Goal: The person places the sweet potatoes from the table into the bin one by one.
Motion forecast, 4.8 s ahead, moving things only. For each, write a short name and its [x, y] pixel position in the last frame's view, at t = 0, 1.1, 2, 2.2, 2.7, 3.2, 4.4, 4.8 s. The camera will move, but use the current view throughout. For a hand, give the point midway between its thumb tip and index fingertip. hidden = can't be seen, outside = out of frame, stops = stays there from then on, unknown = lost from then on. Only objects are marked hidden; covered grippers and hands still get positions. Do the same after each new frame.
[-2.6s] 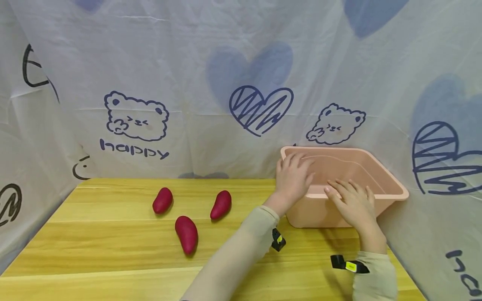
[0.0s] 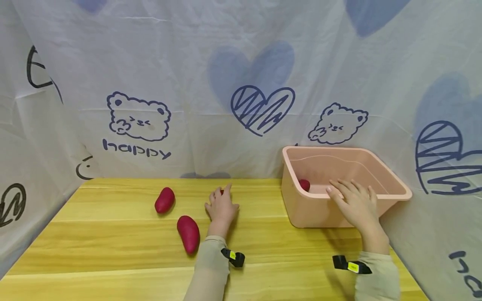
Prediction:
dark red sweet potato: [222, 203] [223, 200] [241, 188] [243, 187] [254, 182] [267, 169] [317, 151] [323, 154]
left hand: [233, 191] [229, 191] [245, 184] [247, 183] [258, 179] [270, 167] [319, 151] [324, 156]

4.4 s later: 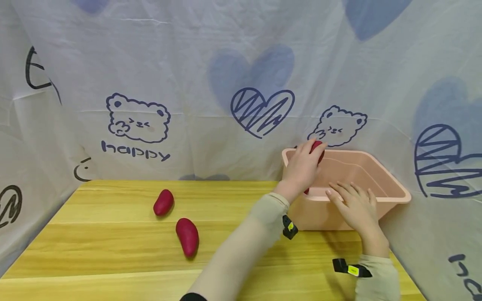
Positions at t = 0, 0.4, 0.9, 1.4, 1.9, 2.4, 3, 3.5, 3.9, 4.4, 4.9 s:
dark red sweet potato: [316, 153] [323, 157] [322, 164] [322, 165] [319, 193] stops
left hand: [318, 153] [324, 159] [323, 165] [322, 165] [322, 166] [321, 169] [314, 169] [307, 175] [296, 182] [277, 194] [254, 205]

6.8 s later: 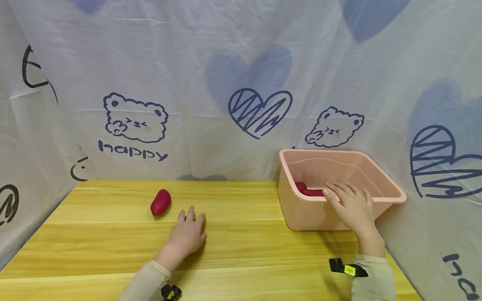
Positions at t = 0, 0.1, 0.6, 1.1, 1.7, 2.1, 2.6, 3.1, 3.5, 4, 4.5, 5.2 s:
large dark red sweet potato: hidden hidden [190, 228] [193, 219] [199, 213] [209, 204] [224, 196] [238, 189] [251, 183] [268, 174] [286, 164] [305, 160]
left hand: [205, 221] [203, 220] [204, 216] [205, 209] [211, 204] [222, 195] [235, 191] [248, 186] [260, 181] [277, 171] [292, 162] [311, 158]

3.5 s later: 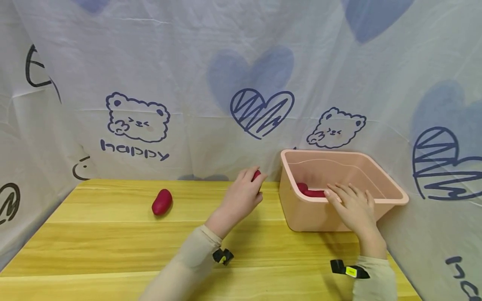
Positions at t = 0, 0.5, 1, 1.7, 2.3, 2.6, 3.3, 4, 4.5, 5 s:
large dark red sweet potato: [252, 183] [269, 174] [288, 165] [306, 161] [313, 167] [313, 170] [312, 173] [318, 194] stops
left hand: [261, 181] [278, 171] [293, 163] [312, 158] [317, 163] [316, 167] [315, 171] [317, 171] [316, 170] [311, 172]

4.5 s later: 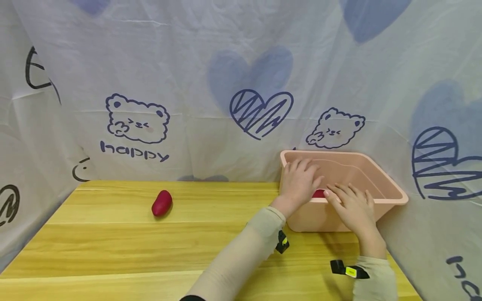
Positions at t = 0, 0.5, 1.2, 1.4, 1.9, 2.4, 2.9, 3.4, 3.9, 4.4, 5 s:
left hand: [315, 170] [310, 173] [295, 176] [289, 178] [273, 183] [255, 186] [237, 185] [218, 183] unknown

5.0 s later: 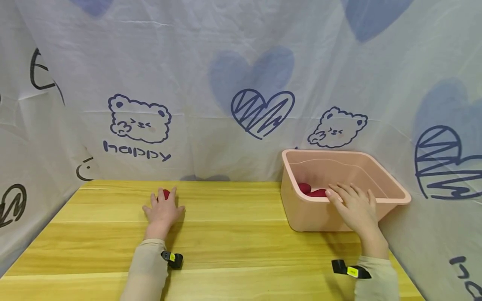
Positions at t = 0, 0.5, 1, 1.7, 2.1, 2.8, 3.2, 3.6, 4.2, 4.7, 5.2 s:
small dark red sweet potato: [163, 201] [161, 201] [161, 201] [166, 193] [171, 186] [189, 179] [204, 180] [215, 179] [224, 178] [236, 173] [253, 167]
left hand: [181, 194] [172, 195] [171, 195] [175, 190] [179, 186] [197, 183] [210, 184] [219, 184] [227, 183] [238, 177] [255, 173]

